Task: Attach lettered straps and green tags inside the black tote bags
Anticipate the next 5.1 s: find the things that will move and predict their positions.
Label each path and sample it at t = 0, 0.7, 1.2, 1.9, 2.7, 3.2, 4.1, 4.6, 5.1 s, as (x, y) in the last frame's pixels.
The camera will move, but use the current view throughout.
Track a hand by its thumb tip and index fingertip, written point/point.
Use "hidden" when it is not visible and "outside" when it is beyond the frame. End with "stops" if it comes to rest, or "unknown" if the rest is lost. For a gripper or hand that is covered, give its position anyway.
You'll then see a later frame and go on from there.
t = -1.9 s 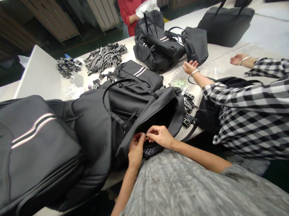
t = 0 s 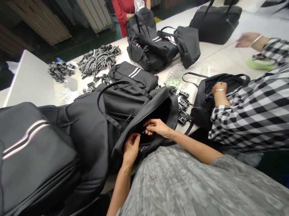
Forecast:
black tote bag with striped trim: (147, 122) (148, 123) (141, 119) (140, 120) (138, 119) (139, 119) (143, 117) (143, 116) (140, 115)
left hand: (138, 135)/(139, 135) (160, 137)/(159, 134) (134, 122)/(133, 121) (130, 120)/(130, 120) (132, 121)/(131, 120) (131, 121)/(131, 120) (156, 125)/(148, 108) (148, 121)/(148, 119) (149, 120)/(147, 117)
right hand: (145, 128)/(143, 127) (185, 122)/(183, 119) (165, 118)/(164, 115) (162, 122)/(158, 118) (153, 121)/(153, 122) (157, 124)/(156, 124) (155, 123)/(154, 122) (158, 123)/(156, 124) (153, 123)/(153, 123)

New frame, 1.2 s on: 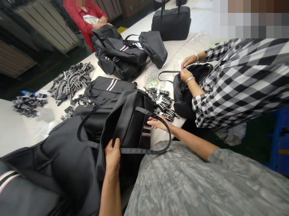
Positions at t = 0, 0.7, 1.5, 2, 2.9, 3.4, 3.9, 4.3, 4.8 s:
left hand: (119, 138)/(119, 137) (116, 137)/(117, 136) (117, 137)/(118, 135) (117, 137)/(118, 135) (143, 133)/(130, 119) (135, 131)/(135, 129) (135, 130)/(134, 126) stops
right hand: (148, 123)/(148, 121) (149, 127)/(143, 125) (140, 129)/(141, 130) (144, 131)/(144, 131) (143, 130)/(143, 129) (146, 129)/(144, 131) (142, 131)/(141, 130) stops

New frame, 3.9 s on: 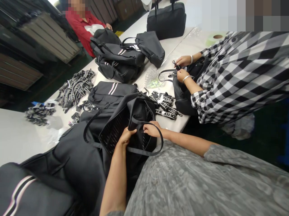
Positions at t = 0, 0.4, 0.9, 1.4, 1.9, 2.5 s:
left hand: (138, 130)/(137, 127) (138, 130)/(136, 127) (138, 131)/(136, 126) (138, 131)/(134, 125) (144, 139)/(142, 137) (143, 139)/(145, 134)
right hand: (145, 131)/(144, 131) (145, 131)/(145, 132) (143, 131)/(144, 132) (189, 142)/(191, 141) (162, 133)/(162, 133) (155, 134)/(157, 135)

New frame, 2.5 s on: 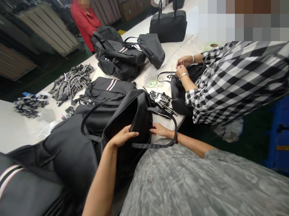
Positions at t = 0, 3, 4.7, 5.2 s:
black tote bag with striped trim: (129, 127) (74, 13) (116, 50) (116, 50)
left hand: (139, 133)/(141, 129) outside unknown

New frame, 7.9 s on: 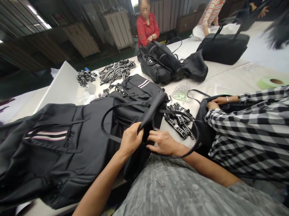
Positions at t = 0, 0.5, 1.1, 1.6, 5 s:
black tote bag with striped trim: (142, 132) (134, 135) (136, 133) (139, 136) hidden
left hand: (143, 130)/(145, 124) (96, 128)/(100, 123) (115, 124)/(112, 115) (130, 131)/(130, 125) unknown
right hand: (148, 146)/(148, 143) (165, 151)/(169, 152) (159, 136)/(162, 138) unknown

